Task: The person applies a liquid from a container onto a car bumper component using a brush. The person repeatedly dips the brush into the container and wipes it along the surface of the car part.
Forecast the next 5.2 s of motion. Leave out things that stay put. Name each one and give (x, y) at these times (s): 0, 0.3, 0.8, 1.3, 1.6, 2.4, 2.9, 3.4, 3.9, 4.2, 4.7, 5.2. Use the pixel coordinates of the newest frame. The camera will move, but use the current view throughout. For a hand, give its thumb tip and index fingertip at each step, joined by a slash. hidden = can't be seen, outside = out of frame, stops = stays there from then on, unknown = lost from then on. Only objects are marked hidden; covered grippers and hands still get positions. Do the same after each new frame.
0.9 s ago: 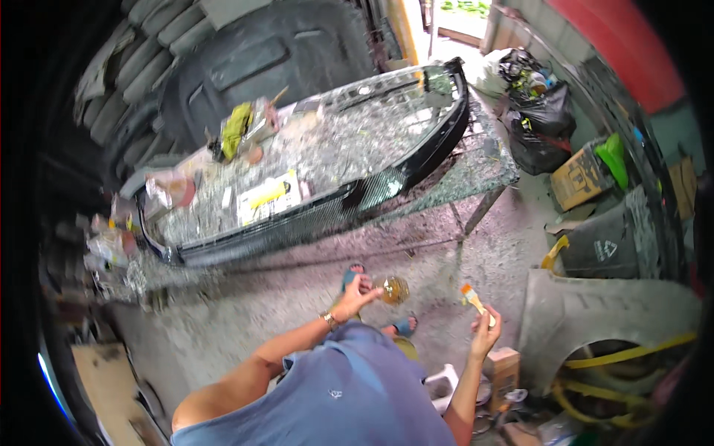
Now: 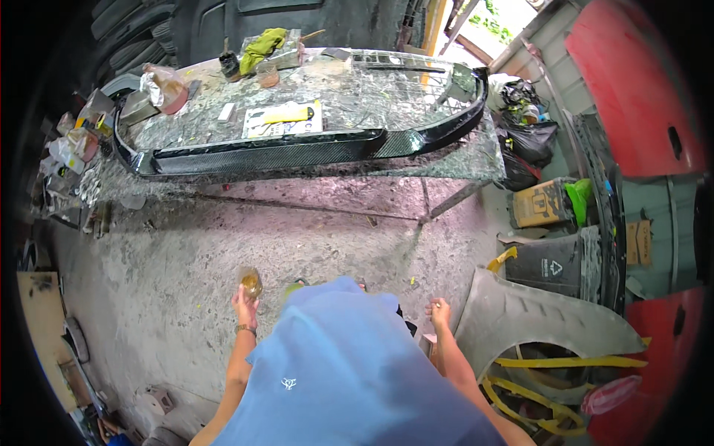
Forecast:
clear plastic cup of amber resin: (250, 282) (247, 295) (250, 260) (250, 265) (269, 256) (311, 232) (313, 235) (308, 102) (322, 66) (318, 77) stops
small paintbrush with pale wooden handle: hidden hidden hidden (349, 239) (298, 250) (327, 230) (329, 233) (325, 99) (327, 64) (321, 74) (316, 69) (316, 69)
left hand: (241, 283)/(240, 286) (239, 290)/(240, 296) (244, 260)/(241, 265) (244, 268)/(240, 270) (262, 262)/(255, 258) (294, 244)/(286, 240) (297, 248)/(289, 246) (283, 115)/(276, 116) (308, 67)/(305, 72) (308, 78)/(305, 84) (312, 71)/(311, 81) (296, 64)/(297, 64)
right hand: (432, 299)/(431, 295) (426, 305)/(427, 302) (425, 313)/(424, 307) (373, 252)/(369, 258) (322, 251)/(327, 260) (517, 336)/(504, 347) (563, 352)/(527, 366) (433, 200)/(422, 198) (451, 166)/(445, 165) (440, 139)/(435, 139) (440, 114)/(437, 116) (437, 106)/(435, 109)

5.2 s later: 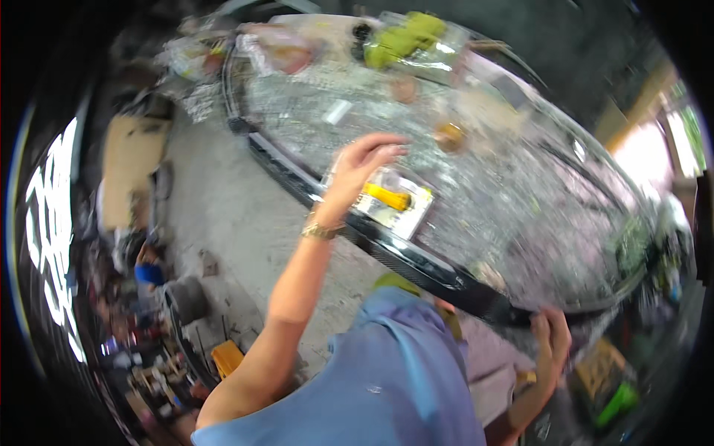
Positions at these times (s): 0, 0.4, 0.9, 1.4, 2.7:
left hand: (393, 147)/(401, 138) (297, 281)/(301, 280) (304, 327)/(306, 328) (295, 295)/(297, 295) (453, 272)/(451, 265)
right hand: (541, 316)/(540, 310) (521, 314)/(518, 305) (418, 344)/(414, 332) (508, 288)/(509, 274) (489, 257)/(510, 259)

